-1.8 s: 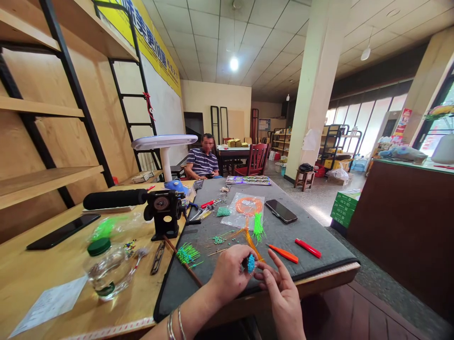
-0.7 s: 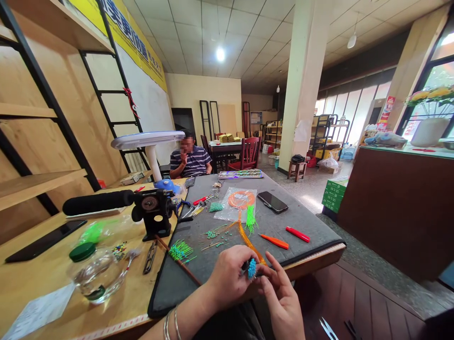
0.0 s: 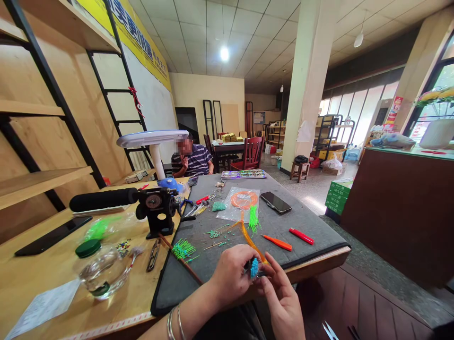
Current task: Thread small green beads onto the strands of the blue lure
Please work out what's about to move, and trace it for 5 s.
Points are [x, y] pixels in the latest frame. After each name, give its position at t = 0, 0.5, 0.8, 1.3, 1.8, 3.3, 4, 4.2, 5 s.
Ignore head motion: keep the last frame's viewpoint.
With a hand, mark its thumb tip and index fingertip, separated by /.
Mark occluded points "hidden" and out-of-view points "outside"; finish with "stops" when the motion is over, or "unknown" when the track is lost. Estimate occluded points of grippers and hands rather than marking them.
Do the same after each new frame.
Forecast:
blue beaded lure: [254, 268] [252, 265] [247, 254] [243, 234] [244, 233] [246, 233] [239, 226] [240, 228] [238, 225]
red lighter: [302, 236] [302, 236] [298, 234] [300, 229] [270, 241] [266, 240] [301, 236] stops
left hand: [260, 270]/[260, 268] [258, 266]/[259, 266] [254, 254]/[255, 256] [251, 236]/[251, 237] [248, 233]/[250, 234] [251, 234]/[252, 235] [254, 229]/[250, 233] stops
right hand: [264, 277]/[266, 255] [264, 274]/[266, 251] [294, 241]/[290, 232] [302, 229]/[299, 228] [270, 224]/[262, 240] [267, 222]/[261, 243] [268, 227]/[266, 226] [254, 228]/[254, 229] [252, 229]/[250, 227]

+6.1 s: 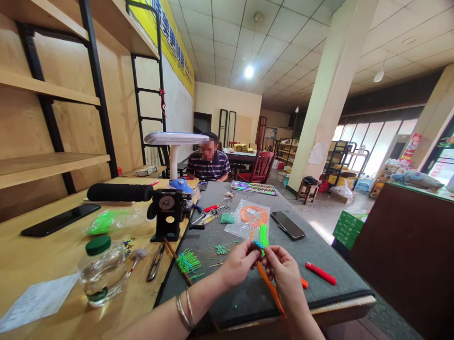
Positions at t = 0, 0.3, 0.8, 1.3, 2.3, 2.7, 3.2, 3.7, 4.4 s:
blue beaded lure: [258, 246] [257, 247] [255, 244] [254, 246] [254, 248] [251, 247] [248, 237] [242, 228] [242, 238]
left hand: [264, 251]/[263, 254] [266, 257]/[262, 256] [263, 253]/[259, 254] [263, 252]/[257, 254] [268, 255]/[265, 261] [269, 254]/[261, 258] [251, 243]/[250, 248] [253, 236]/[249, 234] [261, 245]/[254, 249]
right hand: [265, 247]/[265, 253] [263, 249]/[264, 256] [263, 252]/[263, 251] [262, 256]/[265, 249] [268, 252]/[265, 247] [267, 252]/[262, 246] [248, 257]/[253, 274] [260, 260]/[258, 270] [254, 251]/[253, 261]

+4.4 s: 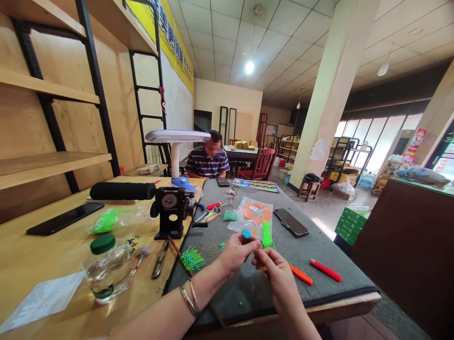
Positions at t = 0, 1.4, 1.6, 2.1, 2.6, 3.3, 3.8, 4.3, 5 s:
blue beaded lure: [246, 236] [245, 234] [245, 238] [247, 246] [245, 238] [247, 242] [249, 242] [249, 241] [253, 247]
left hand: [265, 243]/[258, 246] [258, 240]/[255, 245] [251, 245]/[248, 248] [245, 253]/[245, 255] [255, 244]/[248, 248] [262, 250]/[255, 252] [266, 250]/[255, 254] [267, 247]/[259, 252] [271, 254]/[266, 259]
right hand: [259, 249]/[257, 259] [258, 248]/[261, 258] [263, 254]/[265, 265] [260, 259]/[262, 269] [260, 260]/[262, 271] [261, 257]/[260, 265] [262, 256]/[260, 265] [263, 256]/[259, 260] [272, 246]/[272, 252]

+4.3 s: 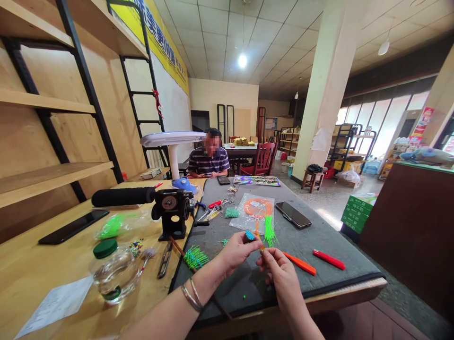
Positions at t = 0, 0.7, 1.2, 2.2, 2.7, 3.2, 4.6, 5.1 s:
blue beaded lure: [250, 236] [254, 242] [252, 240] [255, 245] [254, 247] [256, 247] [252, 238] [251, 239]
left hand: [267, 241]/[261, 247] [271, 248]/[267, 253] [268, 249]/[266, 251] [270, 257]/[267, 258] [269, 255]/[268, 258] [270, 254]/[263, 255] [269, 250]/[267, 241] [269, 249]/[268, 245]
right hand: [264, 250]/[262, 254] [272, 240]/[273, 246] [274, 250]/[274, 257] [266, 258]/[270, 268] [267, 255]/[268, 263] [263, 254]/[264, 259] [268, 245]/[268, 245] [265, 250]/[269, 258]

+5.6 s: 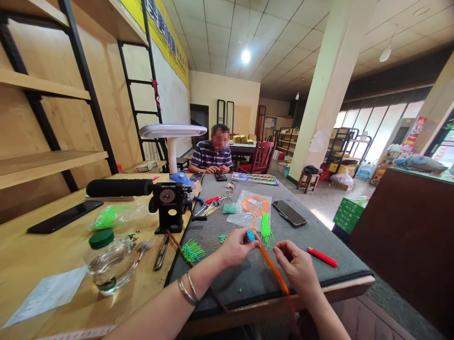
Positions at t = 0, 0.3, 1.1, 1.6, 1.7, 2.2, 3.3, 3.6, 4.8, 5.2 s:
blue beaded lure: [250, 236] [250, 240] [260, 260] [250, 237] [250, 237] [249, 235] [245, 230] [245, 230] [253, 239] [251, 237]
orange-handled needle tool: [301, 263] [301, 263] [301, 263] [301, 263] [301, 263] [301, 263] [290, 249] [266, 250] [270, 255] [266, 251]
left hand: [264, 243]/[260, 245] [263, 244]/[261, 245] [258, 254]/[265, 255] [269, 247]/[263, 252] [269, 246]/[263, 253] [266, 244]/[260, 251] [264, 235]/[258, 242] [264, 235]/[257, 242] [261, 243]/[258, 247] [265, 241]/[257, 247]
right hand: [272, 247]/[273, 254] [267, 248]/[268, 257] [266, 250]/[263, 254] [263, 245]/[265, 253] [264, 245]/[266, 254] [260, 248]/[263, 256] [285, 247]/[286, 245] [266, 250]/[263, 249] [267, 258]/[260, 249] [267, 253]/[262, 245]

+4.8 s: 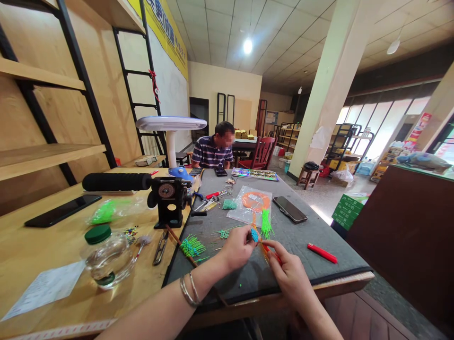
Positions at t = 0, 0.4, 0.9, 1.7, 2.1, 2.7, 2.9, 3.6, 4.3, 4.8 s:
blue beaded lure: [254, 235] [252, 233] [255, 237] [253, 234] [255, 237] [256, 242] [257, 242] [257, 241] [262, 259] [261, 252]
orange-handled needle tool: [272, 252] [267, 248] [272, 254] [267, 246] [269, 249] [270, 252] [272, 252] [275, 258] [288, 276] [288, 274]
left hand: [262, 240]/[259, 243] [267, 237]/[258, 243] [257, 242]/[256, 247] [260, 236]/[259, 242] [261, 240]/[259, 243] [257, 245]/[261, 249] [258, 245]/[261, 249] [269, 253]/[267, 252] [276, 272]/[277, 270] [277, 263]/[274, 264]
right hand: [268, 254]/[261, 245] [268, 249]/[262, 241] [271, 254]/[261, 248] [267, 247]/[264, 248] [270, 250]/[265, 250] [272, 256]/[267, 259] [272, 256]/[267, 260] [275, 258]/[269, 261] [284, 275]/[279, 283] [285, 273]/[279, 278]

